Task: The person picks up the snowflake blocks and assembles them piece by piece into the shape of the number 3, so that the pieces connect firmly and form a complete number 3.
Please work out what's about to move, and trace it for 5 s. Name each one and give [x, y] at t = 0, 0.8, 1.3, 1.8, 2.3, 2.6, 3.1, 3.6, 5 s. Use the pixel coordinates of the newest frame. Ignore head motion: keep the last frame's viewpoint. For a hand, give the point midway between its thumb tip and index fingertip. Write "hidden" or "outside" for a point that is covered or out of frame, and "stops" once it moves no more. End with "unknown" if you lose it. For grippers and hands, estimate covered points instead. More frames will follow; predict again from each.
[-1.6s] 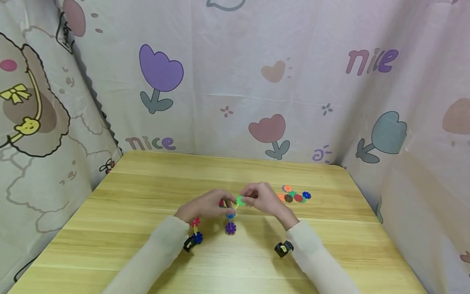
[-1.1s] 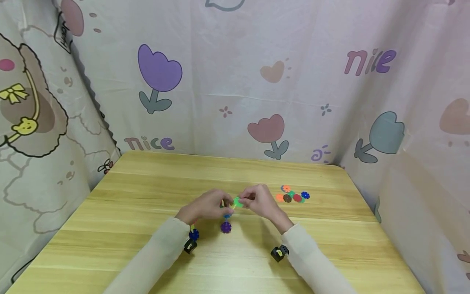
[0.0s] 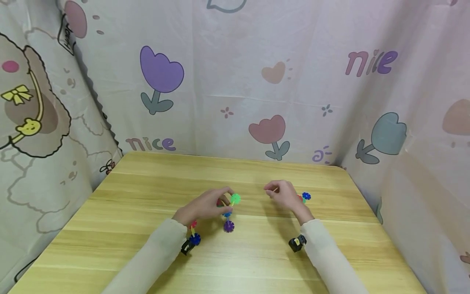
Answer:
brown snowflake block: hidden [287, 197] [287, 198] [286, 197] [279, 195] [272, 193] [259, 194] [248, 196] [245, 199]
right hand: [262, 192] [279, 200] [282, 201] [281, 198] [274, 194] [269, 193] [255, 194] [245, 199] [239, 202]

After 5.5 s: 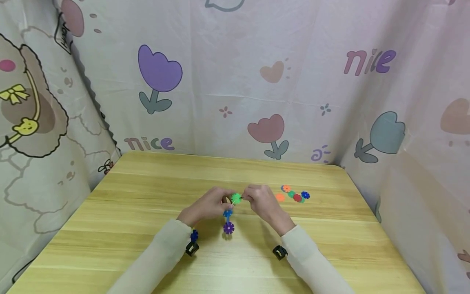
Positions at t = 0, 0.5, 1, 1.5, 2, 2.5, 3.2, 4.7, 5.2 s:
orange snowflake block: [280, 197] [280, 197] [280, 197] [279, 196] [279, 196] [279, 197] [265, 192] [248, 195] [248, 195]
right hand: [240, 199] [239, 199] [238, 202] [256, 189] [272, 197] [273, 201] [260, 192] [245, 195] [245, 195]

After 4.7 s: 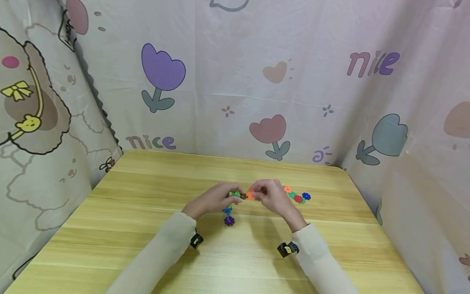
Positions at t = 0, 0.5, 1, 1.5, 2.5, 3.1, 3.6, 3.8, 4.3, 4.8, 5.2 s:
brown snowflake block: [243, 196] [243, 196] [243, 194] [242, 195] [237, 191] [237, 187] stops
orange snowflake block: [250, 195] [250, 195] [250, 194] [249, 196] [244, 191] [244, 185] [245, 184] [245, 185] [248, 186] stops
orange snowflake block: [287, 189] [287, 189] [287, 189] [287, 189] [288, 189] [288, 188] [282, 186] [277, 186] [271, 185] [267, 186] [263, 187]
left hand: [239, 202] [238, 202] [238, 200] [241, 201] [237, 195] [240, 187] stops
right hand: [246, 196] [247, 195] [245, 193] [245, 193] [281, 190] [283, 191] [276, 187] [273, 186] [265, 185] [261, 186] [258, 189]

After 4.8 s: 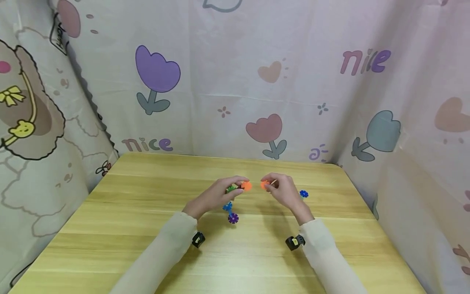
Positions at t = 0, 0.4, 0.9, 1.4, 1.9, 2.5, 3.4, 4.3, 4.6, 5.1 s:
multicolored snowflake block assembly: [228, 207] [228, 207] [228, 208] [228, 208] [230, 209] [228, 209] [225, 209] [222, 197] stops
lime green snowflake block: [230, 189] [230, 188] [231, 189] [230, 188] [231, 189] [234, 197] [232, 198] [225, 177] [226, 178] [228, 180]
orange snowflake block: [247, 185] [247, 185] [247, 185] [246, 185] [247, 186] [245, 186] [243, 187] [238, 172] stops
orange snowflake block: [264, 185] [261, 186] [256, 188] [255, 187] [255, 188] [252, 188] [250, 189] [245, 176] stops
left hand: [242, 188] [242, 187] [242, 188] [242, 186] [242, 186] [240, 186] [239, 187] [236, 174] [237, 174] [240, 177]
right hand: [259, 185] [256, 188] [252, 189] [251, 190] [251, 190] [248, 191] [245, 191] [287, 190] [289, 195] [283, 193]

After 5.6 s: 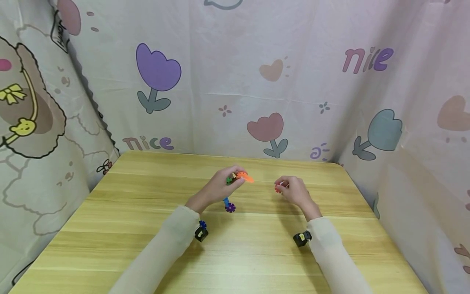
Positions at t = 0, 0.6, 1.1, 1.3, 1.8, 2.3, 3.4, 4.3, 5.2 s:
multicolored snowflake block assembly: [225, 201] [226, 200] [227, 200] [227, 200] [228, 201] [238, 205] [233, 203] [234, 200] [236, 201]
lime green snowflake block: [230, 180] [230, 181] [230, 181] [230, 181] [231, 181] [235, 192] [224, 191] [226, 188] [228, 189]
orange snowflake block: [242, 175] [242, 175] [241, 175] [242, 174] [241, 174] [238, 175] [222, 173] [224, 169] [226, 169]
orange snowflake block: [250, 180] [250, 180] [249, 179] [249, 178] [248, 178] [247, 173] [230, 170] [232, 166] [233, 167]
red snowflake block: [279, 188] [266, 184] [259, 181] [257, 180] [255, 181] [254, 171] [237, 166] [240, 161] [242, 162]
light blue snowflake block: hidden hidden hidden hidden hidden hidden [285, 185] [268, 172] [251, 163]
left hand: [242, 179] [242, 180] [242, 179] [242, 179] [242, 179] [247, 173] [233, 167] [234, 162] [237, 163]
right hand: [273, 187] [261, 183] [254, 179] [252, 179] [249, 179] [253, 168] [280, 188] [265, 172] [246, 165]

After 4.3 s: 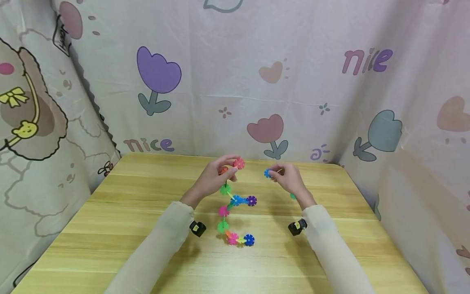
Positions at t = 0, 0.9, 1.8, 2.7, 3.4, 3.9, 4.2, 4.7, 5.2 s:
multicolored snowflake block assembly: [234, 201] [236, 202] [229, 202] stops
light blue snowflake block: [268, 173] [251, 165] [249, 168] [241, 167] stops
mint green snowflake block: [294, 194] [294, 194] [294, 194] [294, 194] [291, 199] [285, 198] [280, 191] [269, 175] [257, 168]
right hand: [265, 173] [246, 166] [246, 170] [285, 184] [288, 198] [284, 198] [279, 190] [267, 175] [254, 166]

